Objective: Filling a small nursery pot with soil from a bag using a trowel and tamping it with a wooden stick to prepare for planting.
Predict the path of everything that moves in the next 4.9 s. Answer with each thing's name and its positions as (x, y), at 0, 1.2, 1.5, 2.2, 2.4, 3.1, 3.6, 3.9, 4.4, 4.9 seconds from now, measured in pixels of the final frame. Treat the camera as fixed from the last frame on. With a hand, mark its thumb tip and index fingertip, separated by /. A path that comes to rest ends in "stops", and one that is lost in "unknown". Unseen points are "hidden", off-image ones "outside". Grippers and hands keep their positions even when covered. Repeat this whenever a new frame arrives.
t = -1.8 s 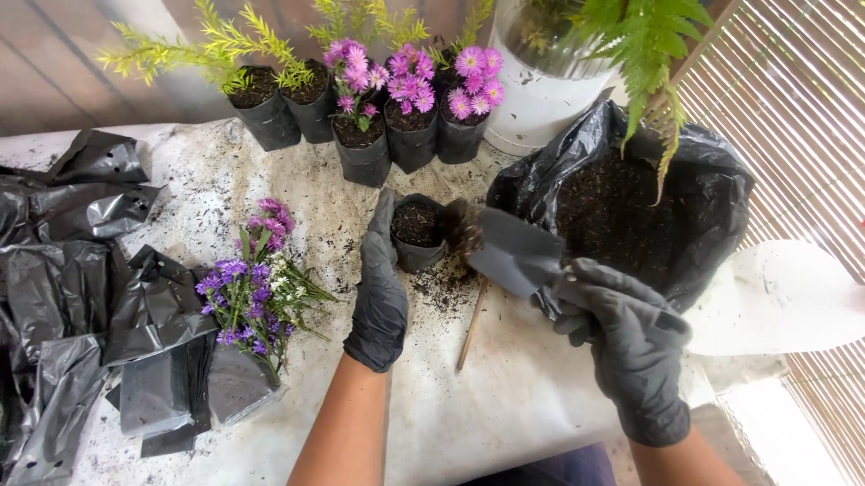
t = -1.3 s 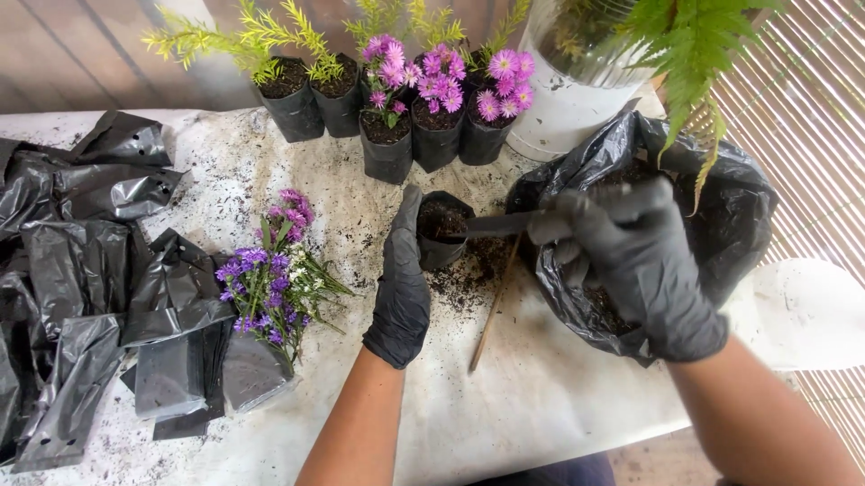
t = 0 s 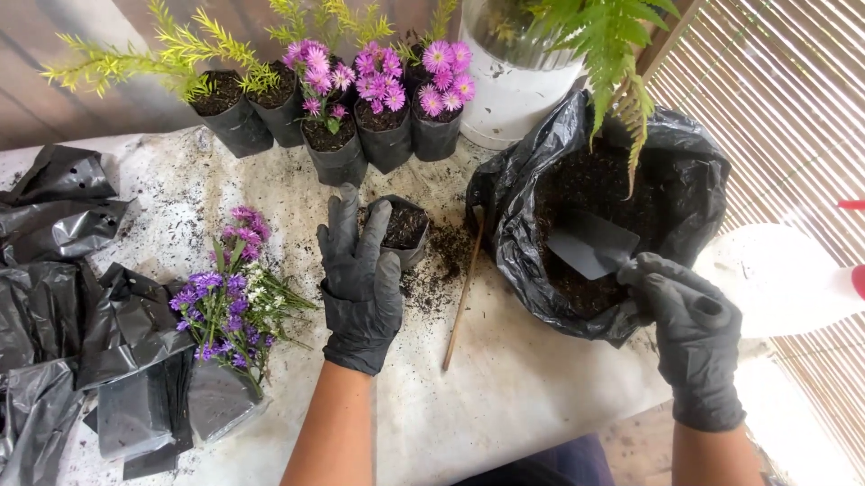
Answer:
black hand trowel: (608, 252) (564, 242) (481, 247) (432, 210) (437, 204) (609, 212) (590, 240) (599, 238) (582, 236) (457, 237)
left hand: (392, 260)/(385, 206) (340, 242)/(362, 198) (346, 239)/(361, 196) (358, 243)/(370, 200) (368, 257)/(365, 205) (409, 267)/(385, 205) (378, 256)/(356, 203) (380, 255)/(364, 213) (363, 251)/(354, 202) (409, 254)/(390, 209)
right hand: (646, 277)/(636, 267) (629, 276)/(613, 257) (544, 259)/(525, 246) (483, 177)/(471, 186) (510, 154)/(486, 172) (624, 233)/(632, 213) (629, 266)/(626, 252) (642, 264)/(640, 248) (644, 272)/(631, 258) (504, 255)/(505, 236)

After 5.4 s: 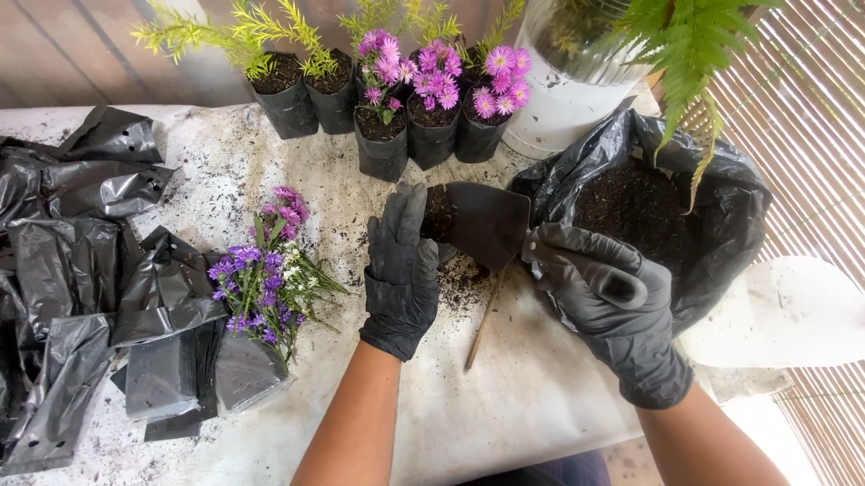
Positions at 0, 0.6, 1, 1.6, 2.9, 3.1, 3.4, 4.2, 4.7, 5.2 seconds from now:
black hand trowel: (503, 231) (518, 219) (507, 223) (549, 217) (663, 256) (676, 252) (548, 241) (517, 221) (660, 221) (629, 245)
left hand: (442, 235)/(421, 194) (444, 256)/(441, 212) (404, 235)/(408, 193) (446, 256)/(423, 191) (400, 248)/(393, 193) (384, 241)/(393, 195) (416, 235)/(398, 186) (462, 258)/(437, 199) (471, 268)/(456, 208) (472, 266)/(461, 210)
right hand: (547, 257)/(550, 231) (557, 275)/(566, 229) (586, 286)/(559, 245) (604, 281)/(607, 252) (711, 298)/(707, 283) (744, 302)/(731, 284) (624, 279)/(608, 258) (554, 257)/(568, 226) (703, 274)/(713, 260) (667, 283)/(668, 271)

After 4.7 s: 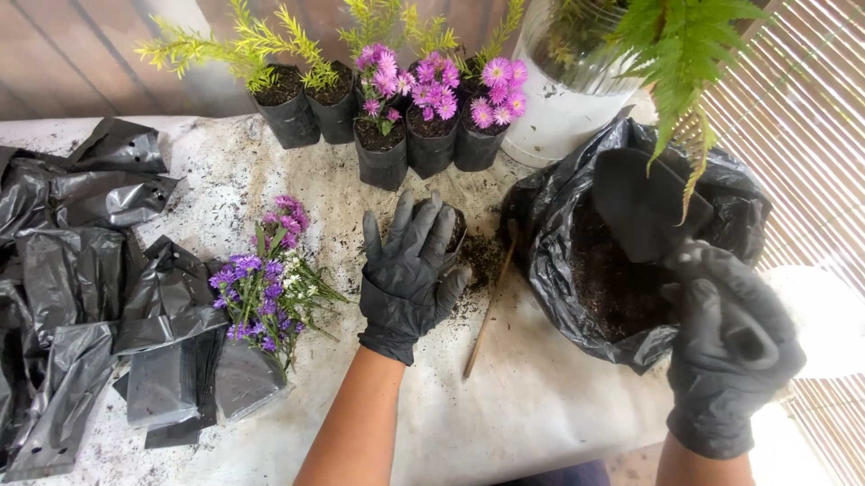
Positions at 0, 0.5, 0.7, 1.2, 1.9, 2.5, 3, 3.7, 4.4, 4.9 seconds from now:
black hand trowel: (655, 227) (628, 251) (626, 262) (652, 260) (498, 240) (617, 248) (662, 261) (598, 263) stops
thin wooden stick: (491, 300) (491, 300) (491, 300) (491, 300) (491, 300) (491, 300) (491, 300) (491, 300) (580, 172) (497, 173)
left hand: (469, 274)/(454, 215) (470, 272)/(459, 216) (459, 274)/(450, 220) (396, 263)/(391, 203) (413, 242)/(405, 197) (467, 264)/(449, 210) (471, 263)/(451, 206) (447, 255)/(436, 219) (459, 256)/(412, 195) (460, 256)/(422, 199)
right hand: (698, 280)/(708, 266) (665, 289)/(666, 277) (681, 293)/(673, 282) (722, 303)/(704, 293) (555, 273)/(560, 244) (661, 310)/(672, 291) (661, 318)/(673, 308) (522, 348)/(470, 319) (591, 161)/(705, 107) (507, 168)/(561, 101)

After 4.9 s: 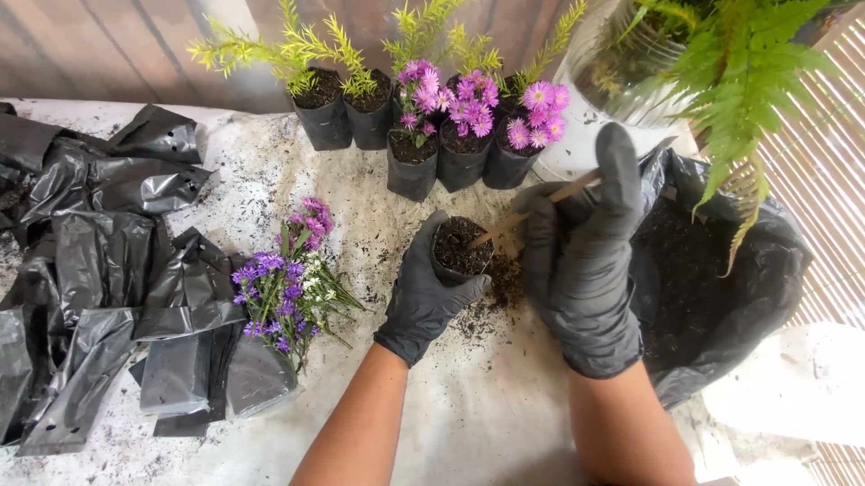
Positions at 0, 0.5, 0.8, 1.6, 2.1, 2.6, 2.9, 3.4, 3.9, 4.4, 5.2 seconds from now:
thin wooden stick: (538, 207) (500, 206) (479, 218) (462, 200) (518, 202) (460, 208) (590, 232) (673, 270) (674, 274) (698, 286) (682, 284)
pink flower sprig: (311, 223) (311, 223) (311, 223) (311, 223) (311, 223) (311, 223) (311, 223) (302, 223) (310, 185) (415, 172) (450, 197)
left hand: (483, 278)/(449, 216) (483, 276)/(452, 220) (486, 274)/(463, 226) (483, 277)/(450, 219) (480, 277)/(443, 217) (482, 279)/(446, 219) (456, 279)/(402, 197) (296, 251)/(289, 246) (313, 225)/(302, 216) (438, 204)/(425, 202) (448, 223)/(441, 211)
right hand: (547, 200)/(615, 143) (500, 198)/(526, 141) (477, 210)/(493, 164) (461, 173)/(452, 143) (539, 167)/(559, 120) (455, 180)/(456, 136) (613, 197)/(667, 177) (721, 254)/(787, 221) (714, 255)/(766, 227) (743, 264)/(788, 229) (709, 262)/(760, 230)

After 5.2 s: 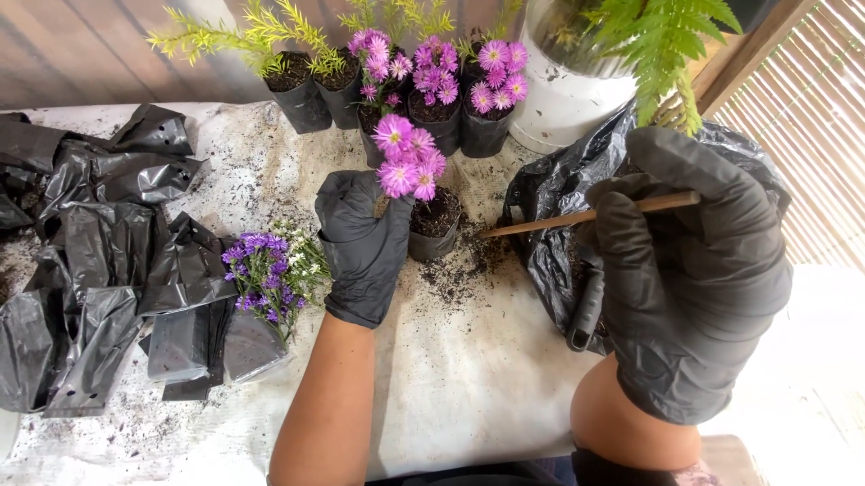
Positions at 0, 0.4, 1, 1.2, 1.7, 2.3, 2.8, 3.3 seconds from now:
small soil-filled black nursery pot: (432, 225) (432, 225) (432, 225) (432, 225) (432, 225) (432, 225) (432, 225) (413, 223)
thin wooden stick: (591, 216) (584, 217) (570, 214) (572, 179) (526, 173) (511, 195) (563, 176) (603, 205)
pink flower sprig: (407, 162) (431, 174) (427, 187) (424, 192) (422, 187) (419, 186) (418, 186) (400, 186)
left hand: (404, 187)/(397, 176) (422, 197)/(412, 174) (423, 205)/(413, 202) (424, 207)/(414, 194) (424, 219)/(421, 196) (426, 232)/(418, 221) (453, 244)/(388, 176) (451, 229)/(402, 188)
right hand: (607, 189)/(649, 152) (599, 185)/(630, 150) (594, 183)/(625, 158) (597, 147)/(611, 155) (554, 147)/(554, 145) (538, 162)/(544, 157) (598, 138)/(622, 135) (673, 175)/(698, 169)

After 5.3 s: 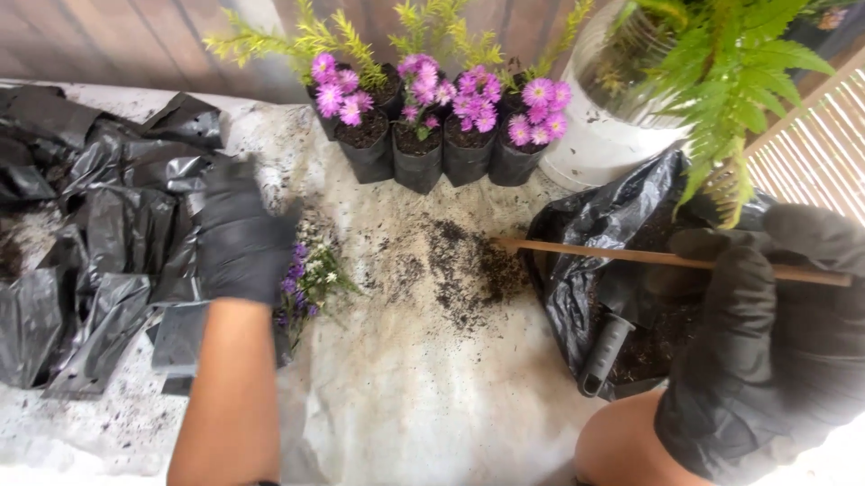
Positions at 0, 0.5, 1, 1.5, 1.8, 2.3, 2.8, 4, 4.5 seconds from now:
thin wooden stick: hidden (474, 259) (484, 263) (492, 229) stops
empty black plastic nursery bag: (182, 263) (182, 263) (205, 274) (410, 239) (493, 266) (473, 277) (470, 277) (495, 260) (503, 271)
left hand: (300, 200)/(251, 156) (203, 255)/(186, 266) (211, 311)/(208, 277) (351, 248)/(340, 236) (471, 284)/(466, 263) (476, 303)/(472, 299) (460, 295)/(441, 280) (495, 308)/(499, 269) (493, 302)/(484, 264)

